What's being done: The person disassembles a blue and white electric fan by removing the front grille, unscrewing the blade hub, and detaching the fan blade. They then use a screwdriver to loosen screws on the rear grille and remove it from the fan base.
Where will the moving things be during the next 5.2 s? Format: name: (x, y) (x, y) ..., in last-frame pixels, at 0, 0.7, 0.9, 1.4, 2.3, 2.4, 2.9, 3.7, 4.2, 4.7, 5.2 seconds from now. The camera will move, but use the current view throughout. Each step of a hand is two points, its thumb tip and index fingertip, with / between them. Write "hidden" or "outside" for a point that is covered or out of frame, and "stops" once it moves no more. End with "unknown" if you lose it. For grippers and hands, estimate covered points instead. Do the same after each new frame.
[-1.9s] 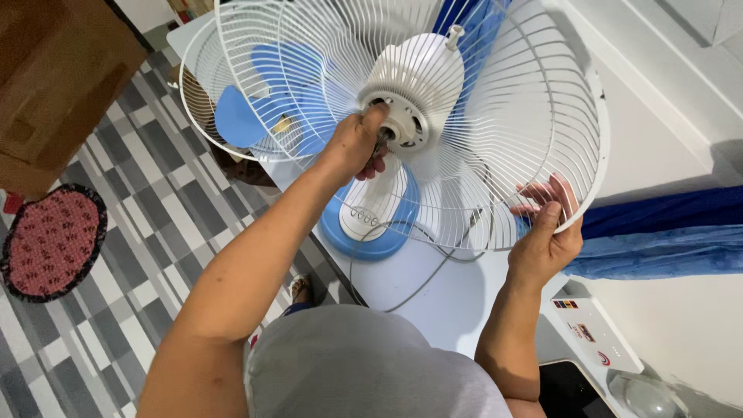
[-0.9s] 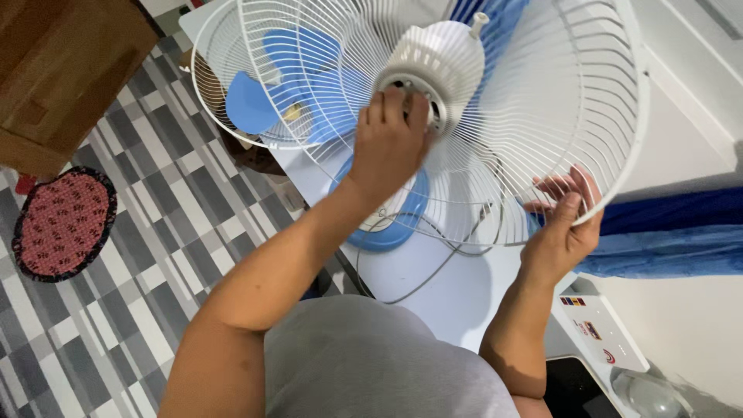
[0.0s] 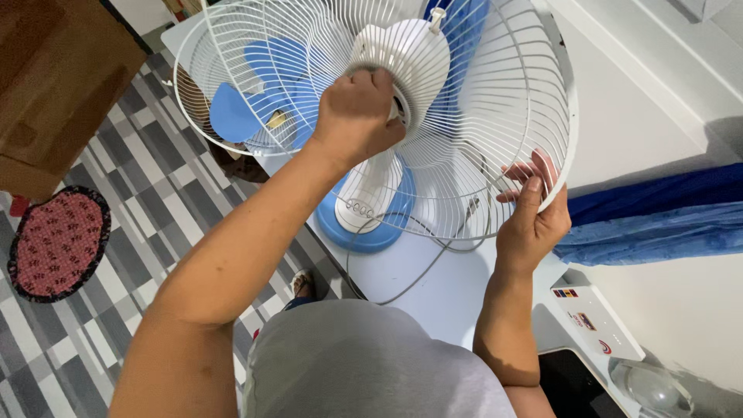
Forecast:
white wire rear fan grille: (392, 91) (391, 60) (391, 60) (391, 60) (424, 104) (423, 102) (420, 92) (429, 88) (427, 99) (418, 92) (404, 72)
white plastic grille lock nut: hidden (380, 105) (390, 102) (437, 149) (434, 154) (433, 151) (429, 143) (437, 145) (441, 143) (445, 141) (443, 134)
left hand: (391, 118)/(378, 91) (365, 101)/(361, 76) (367, 112)/(374, 91) (311, 113)/(311, 111) (269, 143)/(299, 96) (268, 143)/(299, 97) (268, 140)/(302, 87) (272, 135)/(306, 76) (283, 149)/(313, 112) (283, 151)/(313, 97) (277, 149)/(302, 86)
right hand: (538, 175)/(537, 152) (507, 216)/(528, 231) (395, 178)/(421, 150) (417, 145)/(457, 160) (432, 143)/(434, 159) (437, 150)/(432, 158) (409, 130)/(444, 152) (415, 138)/(461, 158) (442, 132)/(443, 147) (438, 136)/(446, 143) (433, 132)/(442, 137)

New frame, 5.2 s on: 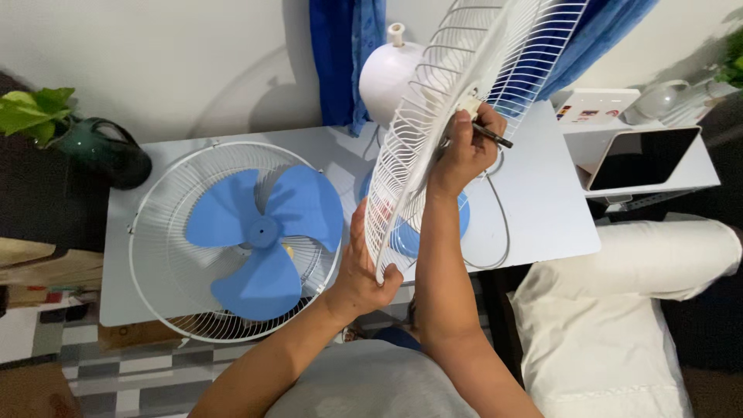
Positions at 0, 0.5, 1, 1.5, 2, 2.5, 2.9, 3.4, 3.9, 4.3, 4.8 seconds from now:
white wire rear fan grille: (467, 102) (476, 97) (463, 102) (464, 98) (461, 94) (451, 91) (454, 90) (471, 87) (464, 81) (457, 82) (455, 83)
white plastic grille lock nut: (469, 108) (479, 104) (467, 105) (464, 109) (463, 116) (449, 111) (450, 114) (464, 118) (466, 105) (458, 112) (459, 111)
left hand: (390, 265)/(364, 206) (392, 264)/(367, 200) (388, 262)/(359, 196) (383, 258)/(383, 209) (378, 247)/(361, 190) (373, 245)/(346, 188) (373, 251)/(355, 198) (368, 243)/(345, 180) (381, 238)/(360, 186) (368, 235)/(365, 198) (366, 235)/(364, 205)
right hand: (463, 115)/(469, 111) (473, 112)/(493, 101) (458, 108)/(471, 99) (449, 124)/(474, 95) (462, 127)/(485, 104) (457, 100)/(460, 107) (454, 103)/(463, 114) (449, 141)/(465, 111) (454, 110)/(474, 101) (462, 142)/(496, 87) (460, 142)/(491, 92)

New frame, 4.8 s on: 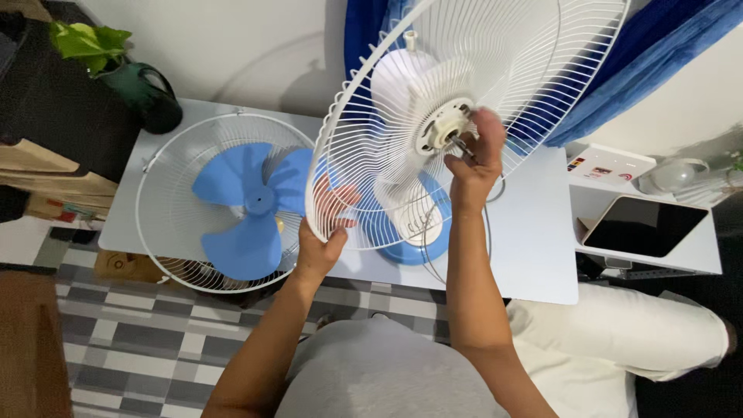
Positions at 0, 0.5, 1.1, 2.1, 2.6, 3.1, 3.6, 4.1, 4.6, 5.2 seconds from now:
right hand: (444, 160)/(480, 118) (453, 155)/(462, 133) (434, 140)/(474, 114) (429, 149)/(467, 122) (444, 151)/(491, 124) (433, 154)/(486, 118) (433, 133)/(466, 114) (433, 129)/(462, 113) (439, 144)/(460, 117) (438, 139)/(472, 113)

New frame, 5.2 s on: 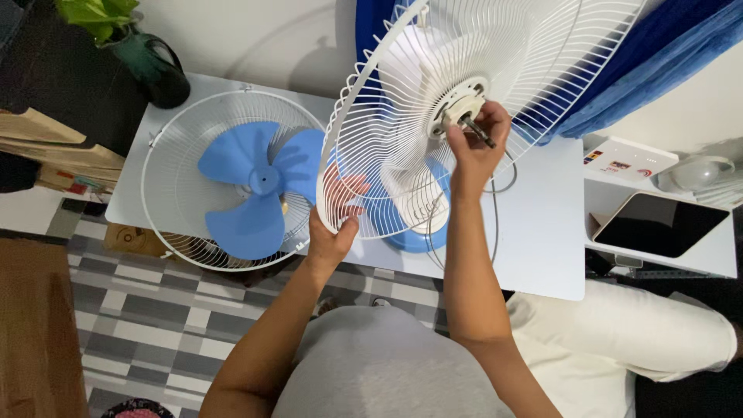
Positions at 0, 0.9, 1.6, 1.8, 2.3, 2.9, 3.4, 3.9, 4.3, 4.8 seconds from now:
left hand: (352, 218)/(357, 190) (353, 218)/(358, 188) (352, 217)/(357, 189) (351, 216)/(355, 187) (352, 215)/(354, 184) (352, 214)/(356, 187) (345, 211)/(348, 179) stops
right hand: (447, 129)/(484, 103) (440, 124)/(480, 98) (454, 128)/(477, 115) (449, 130)/(487, 107) (439, 132)/(482, 99) (441, 144)/(459, 117) (439, 147)/(493, 103) (445, 141)/(498, 102) (437, 142)/(496, 111) (455, 135)/(503, 107)

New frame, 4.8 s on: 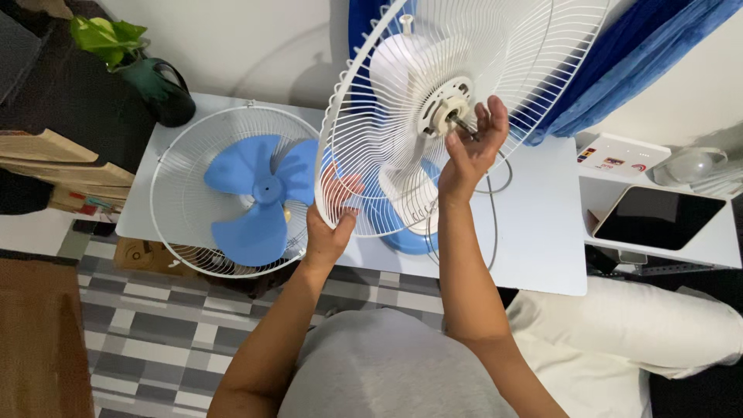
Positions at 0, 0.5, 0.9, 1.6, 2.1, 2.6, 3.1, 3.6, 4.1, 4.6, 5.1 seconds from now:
right hand: (448, 136)/(493, 106) (426, 126)/(467, 98) (427, 117)/(463, 90) (419, 130)/(467, 98) (426, 129)/(465, 98) (425, 137)/(473, 102) (423, 121)/(460, 96) (496, 106)/(481, 95) (433, 143)/(444, 121) (449, 114)/(474, 100) (437, 124)/(464, 103)

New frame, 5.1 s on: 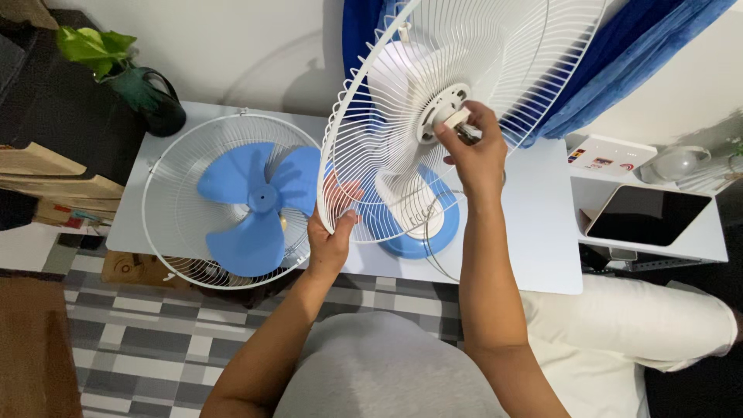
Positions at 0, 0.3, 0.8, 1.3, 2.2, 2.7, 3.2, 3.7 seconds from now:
white wire rear fan grille: (453, 93) (451, 93) (429, 116) (429, 116) (429, 116) (429, 116) (445, 123) (455, 159)
white plastic grille lock nut: (456, 118) (487, 133) (396, 231) (290, 240) (220, 220) stops
left hand: (351, 214)/(349, 189) (349, 212)/(346, 187) (310, 212)/(295, 173) (210, 225)/(197, 206) (251, 238)/(249, 212) (310, 241)/(282, 174) (329, 207)/(312, 160) (315, 228)/(310, 192)
right hand: (438, 129)/(464, 107) (462, 139)/(498, 114) (410, 240)/(389, 217) (293, 254)/(290, 227) (265, 221)/(265, 202) (390, 233)/(390, 226) (493, 191)/(493, 179) (519, 228)/(512, 208)

